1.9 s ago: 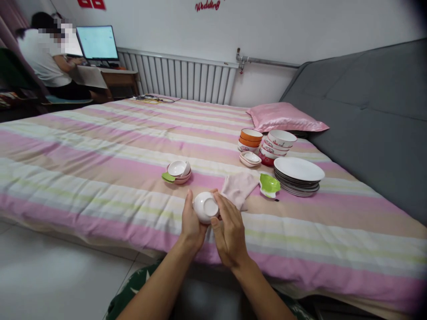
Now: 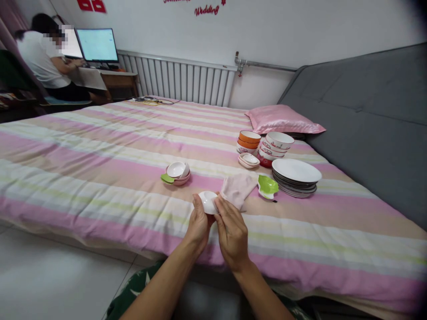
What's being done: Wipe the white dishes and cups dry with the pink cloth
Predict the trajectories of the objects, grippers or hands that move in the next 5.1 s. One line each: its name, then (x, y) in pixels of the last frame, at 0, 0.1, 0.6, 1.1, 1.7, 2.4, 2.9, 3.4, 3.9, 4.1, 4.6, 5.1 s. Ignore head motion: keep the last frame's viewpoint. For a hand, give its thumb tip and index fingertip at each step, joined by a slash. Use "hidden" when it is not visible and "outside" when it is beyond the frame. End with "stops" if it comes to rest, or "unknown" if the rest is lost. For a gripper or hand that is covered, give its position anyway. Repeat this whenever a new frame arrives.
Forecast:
small white bowl: (209, 203) (209, 203) (208, 202) (208, 202) (208, 199) (221, 210) (226, 213) (224, 215) (216, 208) (216, 206) (217, 204) (215, 202)
left hand: (198, 193)/(217, 193) (197, 193)/(218, 195) (205, 195)/(208, 189) (202, 194)/(216, 196) (210, 197)/(208, 185) (231, 216)/(226, 187) (233, 217)/(236, 191) (219, 206)/(224, 187) (201, 193)/(213, 183) (203, 196)/(212, 182) (210, 197)/(214, 184) (214, 196)/(211, 182)
right hand: (218, 216)/(215, 199) (218, 217)/(215, 199) (221, 215)/(217, 199) (217, 218)/(213, 201) (221, 219)/(214, 204) (227, 218)/(219, 203) (235, 215)/(224, 198) (240, 211)/(226, 196) (227, 213)/(224, 194) (214, 218)/(224, 193) (214, 216)/(228, 192) (217, 214)/(227, 192)

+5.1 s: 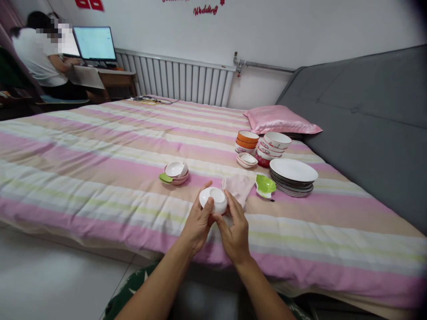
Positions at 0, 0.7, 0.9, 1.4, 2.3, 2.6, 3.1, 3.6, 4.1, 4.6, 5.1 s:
small white bowl: (213, 201) (220, 198) (219, 197) (217, 196) (214, 198) (216, 201) (220, 195) (214, 197) (217, 197) (214, 196) (210, 196)
left hand: (212, 195)/(209, 181) (215, 197)/(215, 183) (217, 200)/(213, 184) (223, 205)/(208, 188) (223, 208)/(213, 192) (219, 207)/(217, 193) (220, 207)/(210, 182) (221, 202)/(212, 186) (223, 209)/(213, 184) (221, 207)/(211, 182) (212, 194)/(207, 188)
right hand: (215, 213)/(225, 191) (226, 209)/(231, 189) (226, 209)/(231, 189) (226, 208)/(229, 189) (217, 213)/(222, 193) (217, 210)/(221, 194) (222, 205)/(224, 193) (219, 208)/(222, 192) (220, 212)/(224, 190) (223, 210)/(224, 191) (234, 202)/(231, 200)

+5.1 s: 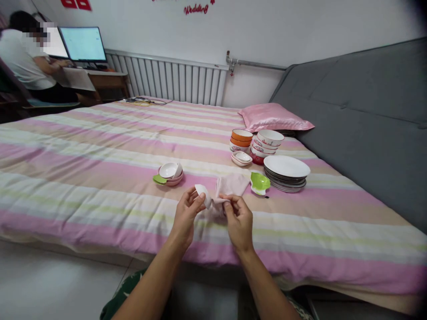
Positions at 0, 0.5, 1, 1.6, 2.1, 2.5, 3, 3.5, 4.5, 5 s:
small white bowl: (203, 196) (208, 198) (219, 202) (216, 204) (218, 211) (214, 207) (213, 205) (219, 213) (212, 204) (208, 200)
left hand: (204, 194)/(201, 189) (208, 197)/(208, 191) (223, 210)/(217, 191) (220, 206)/(217, 193) (227, 217)/(218, 199) (219, 207)/(215, 198) (218, 208)/(214, 195) (228, 226)/(225, 200) (204, 200)/(212, 190) (202, 193)/(210, 187)
right hand: (227, 202)/(224, 199) (215, 206)/(217, 206) (221, 205)/(222, 191) (222, 202)/(223, 196) (224, 201)/(229, 204) (227, 199)/(224, 200) (219, 205)/(226, 211) (222, 203)/(229, 208) (224, 201)/(226, 199) (219, 207)/(222, 207)

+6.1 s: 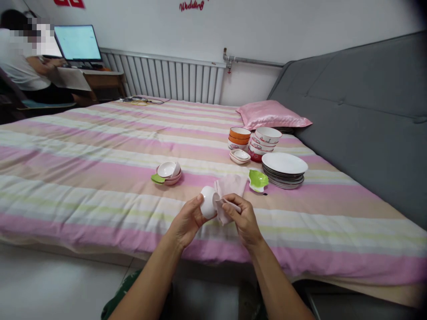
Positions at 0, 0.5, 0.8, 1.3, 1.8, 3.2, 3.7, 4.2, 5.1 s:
left hand: (205, 194)/(212, 192) (206, 194)/(212, 193) (204, 193)/(212, 192) (208, 198)/(216, 198) (210, 201)/(217, 199) (211, 199)/(218, 199) (208, 197)/(215, 196) stops

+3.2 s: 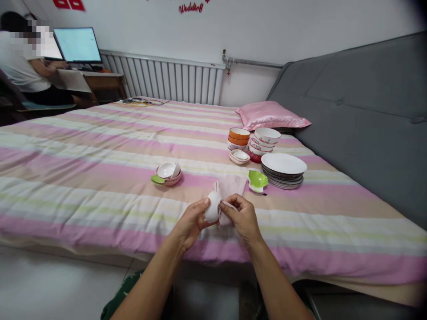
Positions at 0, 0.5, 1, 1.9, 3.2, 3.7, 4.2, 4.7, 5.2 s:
left hand: (211, 200)/(218, 200) (207, 197)/(214, 197) (206, 196)/(215, 196) (207, 197)/(213, 195) (214, 203)/(221, 198) (203, 194)/(209, 192) (223, 214)/(221, 195) (224, 217)/(219, 193) (216, 205)/(211, 191)
right hand: (219, 203)/(225, 206) (220, 203)/(226, 206) (216, 206)/(224, 209) (222, 200)/(227, 206) (222, 200)/(227, 206) (225, 197)/(229, 204) (226, 197)/(226, 202) (225, 197)/(220, 193) (220, 206)/(214, 195)

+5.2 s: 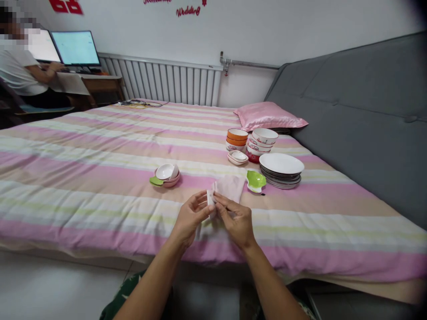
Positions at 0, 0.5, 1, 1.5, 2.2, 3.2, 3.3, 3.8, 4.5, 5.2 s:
small white bowl: (211, 204) (201, 199) (197, 196) (200, 198) (212, 209) (203, 204) (202, 204) (207, 205) (216, 201) (218, 206)
left hand: (214, 205)/(209, 192) (197, 192)/(204, 194) (187, 189)/(201, 189) (189, 189)/(202, 187) (213, 208)/(217, 197) (213, 208)/(199, 187) (212, 208)/(197, 185) (214, 209)/(203, 187) (213, 213)/(216, 191) (226, 220)/(211, 190)
right hand: (218, 206)/(212, 196) (211, 214)/(200, 206) (212, 214)/(201, 204) (219, 207)/(211, 196) (223, 204)/(217, 193) (217, 208)/(209, 202) (215, 209)/(208, 205) (218, 204)/(218, 202) (219, 205)/(214, 202) (228, 199)/(223, 194)

